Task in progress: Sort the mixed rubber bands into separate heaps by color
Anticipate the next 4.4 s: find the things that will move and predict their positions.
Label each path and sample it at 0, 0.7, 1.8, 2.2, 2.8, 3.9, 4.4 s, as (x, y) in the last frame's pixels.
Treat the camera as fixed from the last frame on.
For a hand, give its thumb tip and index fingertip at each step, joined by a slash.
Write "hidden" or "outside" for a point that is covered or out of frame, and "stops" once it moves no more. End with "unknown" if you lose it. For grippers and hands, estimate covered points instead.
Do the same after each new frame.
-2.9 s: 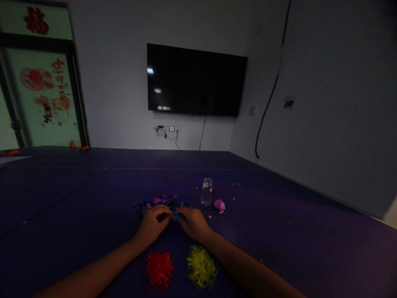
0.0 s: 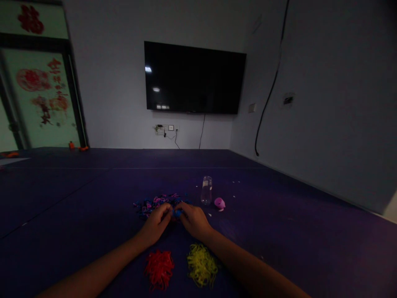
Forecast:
small bunch of blue rubber bands: (177, 214) (177, 213) (176, 214) (177, 214) (175, 218) (175, 224) (176, 223)
left hand: (174, 213)/(174, 218) (172, 212)/(173, 216) (173, 215)/(174, 217) (174, 215)/(178, 213) (174, 222)/(184, 214) (179, 229)/(175, 224) (180, 228)/(175, 222)
right hand: (182, 216)/(174, 211) (181, 216)/(174, 213) (181, 216)/(175, 215) (181, 215)/(176, 212) (182, 216)/(177, 209) (177, 224)/(175, 209) (176, 223)/(175, 208)

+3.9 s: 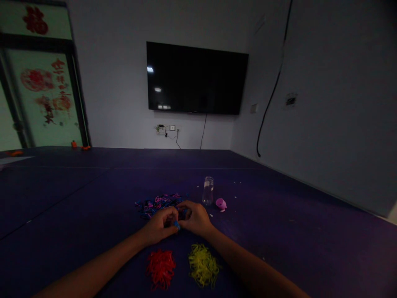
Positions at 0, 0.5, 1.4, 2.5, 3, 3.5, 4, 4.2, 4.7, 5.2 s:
small bunch of blue rubber bands: (176, 224) (177, 223) (176, 221) (126, 256) (126, 257) (129, 256) (130, 253) (129, 258) (126, 262) (122, 267)
left hand: (180, 230)/(176, 224) (181, 228)/(176, 222) (180, 223)/(175, 221) (121, 261)/(126, 259) (121, 260)/(129, 264) (126, 251)/(129, 257) (127, 253)/(140, 247) (131, 263)/(145, 245) (133, 269)/(146, 257) (133, 276)/(145, 255)
right hand: (178, 224)/(176, 209) (178, 223)/(177, 208) (178, 215)/(178, 211) (184, 207)/(186, 216) (185, 207)/(187, 215) (185, 208)/(187, 216) (187, 205)/(188, 214) (192, 202)/(188, 203) (197, 209)/(186, 206) (194, 208)/(185, 206)

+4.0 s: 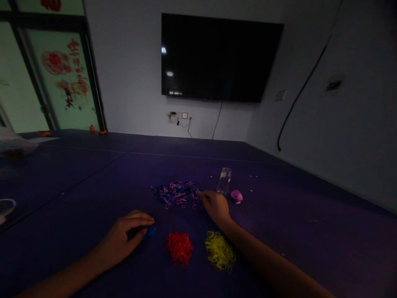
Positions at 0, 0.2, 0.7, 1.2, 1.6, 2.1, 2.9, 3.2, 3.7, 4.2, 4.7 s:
small bunch of blue rubber bands: (151, 231) (150, 235) (147, 238) (144, 242) stops
left hand: (146, 230)/(157, 226) (150, 239)/(162, 225) (152, 244)/(163, 236) (152, 250)/(162, 234) (154, 248)/(160, 236) (153, 234)/(160, 233) (159, 192)/(162, 193) (158, 197)/(163, 196) (159, 195)/(161, 199) (159, 192)/(160, 197) (159, 196)/(162, 199)
right hand: (200, 193)/(201, 201) (206, 191)/(201, 191) (211, 198)/(199, 193) (208, 196)/(198, 193) (207, 195)/(198, 193) (208, 200)/(199, 200) (202, 197)/(198, 200) (202, 195)/(198, 197) stops

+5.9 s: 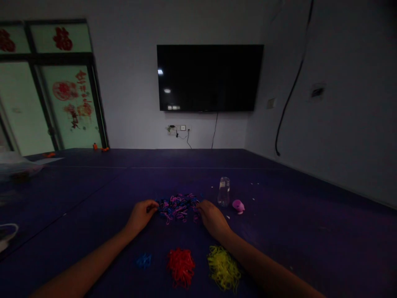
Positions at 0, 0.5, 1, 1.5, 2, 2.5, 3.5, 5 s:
left hand: (157, 209)/(161, 210) (157, 210)/(163, 211) (158, 208)/(163, 211) (157, 209)/(160, 213) (156, 210)/(159, 214) (160, 208)/(163, 211) (161, 213)/(166, 215) (145, 198)/(147, 193)

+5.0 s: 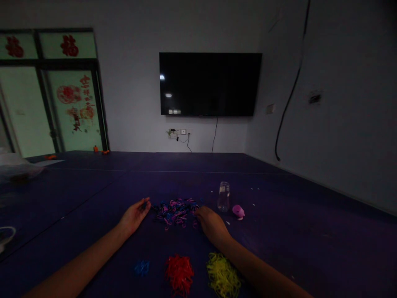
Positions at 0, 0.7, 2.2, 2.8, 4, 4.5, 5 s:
left hand: (144, 202)/(146, 197) (152, 201)/(148, 209) (151, 196)/(149, 202) (145, 195)/(144, 195) (152, 206)/(152, 208) (156, 207)/(156, 207) (156, 209)/(156, 211)

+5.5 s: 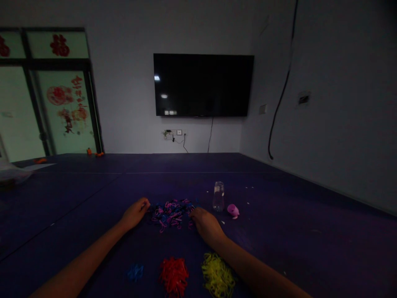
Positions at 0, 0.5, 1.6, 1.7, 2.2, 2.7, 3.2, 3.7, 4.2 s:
few blue rubber bands: hidden hidden hidden hidden hidden (147, 220) (144, 224) (132, 250) (134, 259)
left hand: (150, 206)/(149, 209) (151, 201)/(148, 202) (182, 221)/(179, 226) (183, 226)/(181, 229) (166, 219)/(157, 224) (149, 232)/(151, 229) (148, 234)/(148, 235) (140, 264)/(139, 263) (147, 246)/(141, 251)
right hand: (196, 218)/(188, 220) (195, 218)/(188, 220) (184, 223)/(182, 218) (183, 224)/(182, 218) (188, 215)/(187, 213) stops

